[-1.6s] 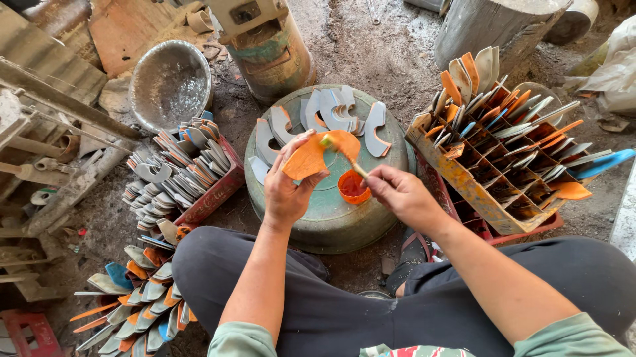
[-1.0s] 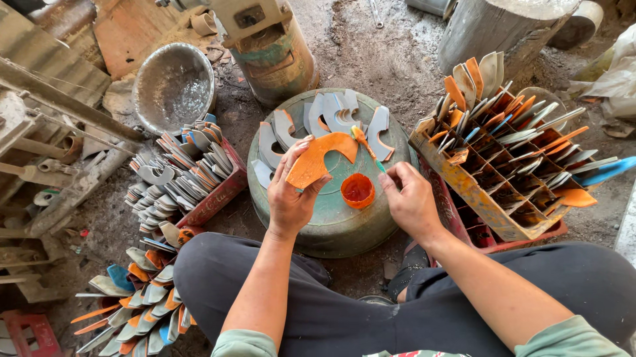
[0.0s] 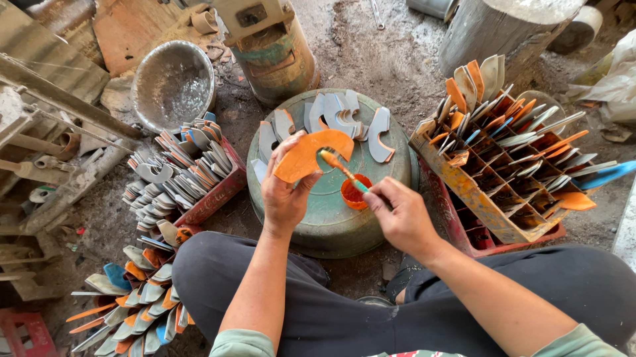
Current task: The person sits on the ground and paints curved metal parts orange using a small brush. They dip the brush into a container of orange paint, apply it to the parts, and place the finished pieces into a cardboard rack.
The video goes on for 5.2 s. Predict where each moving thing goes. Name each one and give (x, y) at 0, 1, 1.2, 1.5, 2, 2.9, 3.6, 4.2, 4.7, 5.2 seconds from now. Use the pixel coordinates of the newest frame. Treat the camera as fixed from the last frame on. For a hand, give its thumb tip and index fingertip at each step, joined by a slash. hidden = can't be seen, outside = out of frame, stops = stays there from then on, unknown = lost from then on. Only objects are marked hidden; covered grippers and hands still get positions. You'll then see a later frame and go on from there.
green toothbrush with orange paint: (354, 179) (364, 194) (374, 192) (384, 190) (392, 180) (394, 166) (368, 180) (350, 193) (352, 188) (360, 182)
orange painted curved piece: (311, 149) (277, 147) (275, 142) (273, 140) (274, 137) (277, 144) (279, 144) (282, 145) (278, 147) (291, 157)
left hand: (319, 171)/(295, 140) (284, 169)/(266, 135) (276, 166)/(260, 131) (274, 163)/(256, 126) (271, 160)/(256, 125) (252, 161)/(261, 120) (275, 164)/(267, 128) (279, 166)/(269, 130) (271, 167)/(264, 131) (273, 175)/(282, 137)
right hand: (371, 195)/(374, 195) (374, 187)/(386, 190) (393, 187)/(399, 195) (409, 177)/(403, 192) (408, 185)/(399, 191) (397, 189)/(395, 189) (384, 194)/(380, 189) (364, 208)/(365, 197) (370, 201)/(370, 190) (379, 192)/(379, 184)

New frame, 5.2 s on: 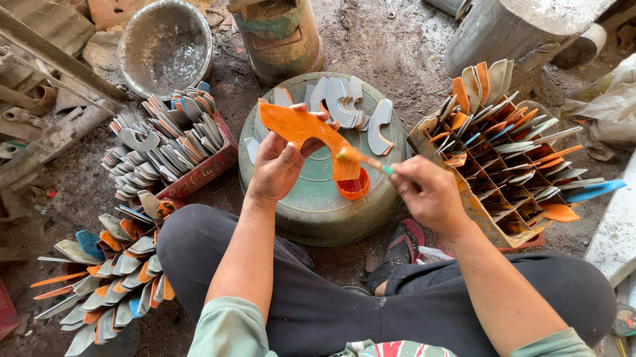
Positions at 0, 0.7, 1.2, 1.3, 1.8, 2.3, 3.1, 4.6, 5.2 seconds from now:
green toothbrush with orange paint: (377, 165) (383, 188) (370, 182) (365, 193) (380, 168) (374, 167) (379, 159) (629, 164) outside
orange painted curved piece: (313, 130) (311, 132) (310, 127) (312, 125) (311, 130) (334, 153) (334, 156) (593, 186) (626, 170)
left hand: (293, 146)/(305, 108) (287, 146)/(302, 110) (290, 141)/(298, 105) (291, 141)/(298, 105) (292, 145)/(307, 109) (313, 158)/(335, 127) (311, 156)/(338, 135) (558, 198)/(604, 166) (548, 195)/(579, 121)
right hand: (394, 177)/(396, 169) (399, 195)/(397, 186) (388, 194)/(388, 187) (386, 200)/(386, 193) (398, 181)/(397, 172) (392, 178)/(391, 169) (397, 172)/(397, 165) (623, 190)/outside outside

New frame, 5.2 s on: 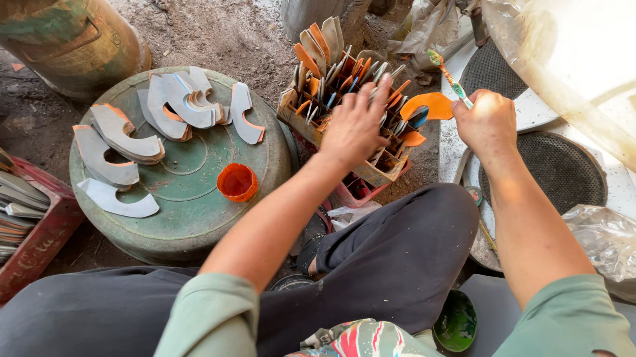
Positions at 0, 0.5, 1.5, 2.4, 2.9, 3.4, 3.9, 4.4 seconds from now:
green toothbrush with orange paint: (452, 82) (407, 94) (401, 102) (406, 102) (407, 100) (405, 100) (408, 101) (402, 102)
orange painted curved piece: (427, 103) (402, 120) (397, 126) (399, 126) (399, 125) (397, 120) (396, 116) (396, 112)
left hand: (384, 145)/(382, 74) (252, 174)/(212, 97) (250, 179)/(212, 108) (253, 181)/(218, 110) (259, 182)/(226, 113) (369, 153)/(368, 149) (406, 121)/(405, 115) (397, 130)/(395, 129)
right hand: (453, 103)/(468, 102) (415, 109)/(426, 112) (408, 119)/(418, 123) (408, 119)/(418, 125) (409, 118)/(417, 126) (408, 114)/(419, 124) (407, 112)/(416, 125) (405, 108)/(417, 132)

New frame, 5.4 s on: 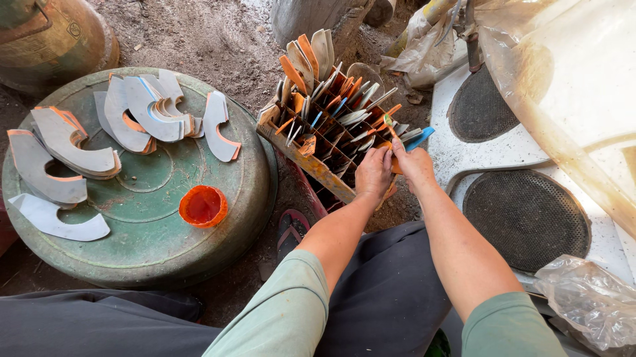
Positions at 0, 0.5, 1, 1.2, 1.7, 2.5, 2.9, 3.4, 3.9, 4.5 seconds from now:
green toothbrush with orange paint: (394, 134) (420, 121) (407, 127) (401, 127) (404, 128) (414, 123) (539, 107) (303, 152) (238, 134) (270, 92)
small stack of grey curved pieces: (216, 127) (216, 127) (216, 127) (216, 127) (216, 127) (216, 127) (216, 127) (216, 127) (216, 127) (204, 118)
left hand: (390, 153)/(389, 149) (391, 158)/(380, 147) (384, 181)/(377, 171) (383, 187)/(378, 175) (382, 190)/(378, 177) (370, 217)/(370, 208) (254, 300)/(274, 268) outside (11, 202)/outside (228, 147)/(205, 150)
right hand: (395, 139)/(401, 166) (400, 135)/(412, 150) (397, 155)/(400, 148) (393, 154)/(396, 150) (395, 155)/(401, 153) (404, 150)/(405, 145) (507, 112)/(504, 118) (270, 162)/(262, 153) (215, 145)/(223, 144) (268, 116)/(279, 113)

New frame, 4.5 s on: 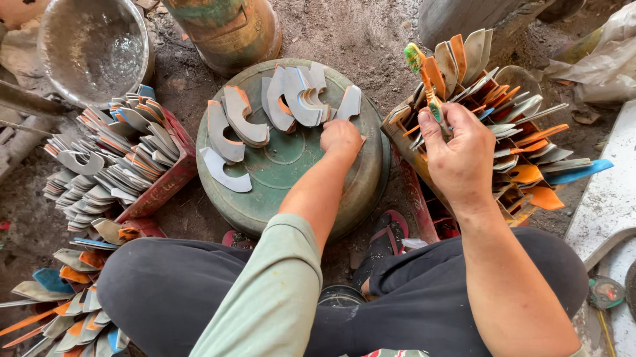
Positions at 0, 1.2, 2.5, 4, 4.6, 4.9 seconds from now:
green toothbrush with orange paint: (429, 91) (358, 109) (274, 200) (254, 168) (280, 175) (283, 188)
small stack of grey curved pieces: (348, 105) (280, 189) (151, 149) (263, 136) (288, 134) (283, 156)
pale salmon curved piece: hidden (273, 184) (262, 228) stops
left hand: (360, 133)/(340, 132) (280, 204)/(265, 206) (108, 175)/(136, 154) (222, 171)/(253, 164) (264, 174)/(283, 164) (237, 163)/(274, 152)
right hand: (422, 113)/(431, 111) (363, 131)/(371, 129) (282, 213)/(295, 200) (248, 205)/(254, 175) (276, 212)/(280, 180) (281, 224)/(279, 192)

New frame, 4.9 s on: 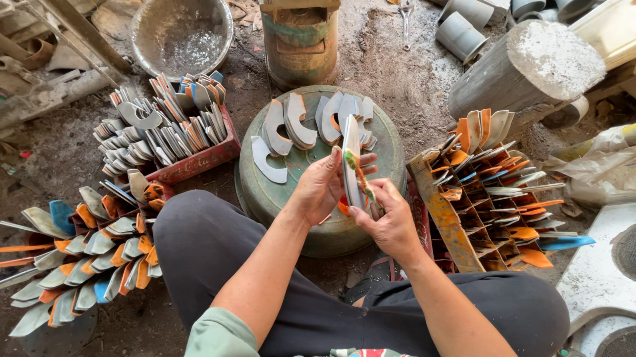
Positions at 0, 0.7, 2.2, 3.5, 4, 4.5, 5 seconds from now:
green toothbrush with orange paint: (362, 181) (378, 180) (396, 168) (370, 202) (381, 202) stops
small stack of grey curved pieces: (352, 161) (341, 160) (342, 153) (305, 146) (298, 139) (294, 141) (320, 156)
left hand: (332, 150)/(358, 152) (325, 146)/(350, 135) (332, 159)/(347, 132) (287, 150)/(320, 131) (296, 153)/(302, 120) (303, 164)/(284, 124) (326, 180)/(315, 134)
right hand: (351, 211)/(356, 184) (357, 208)/(366, 180) (383, 199)/(395, 165) (389, 204)/(393, 204) (402, 207)/(396, 205) (400, 210)/(393, 215) (399, 214)/(396, 213)

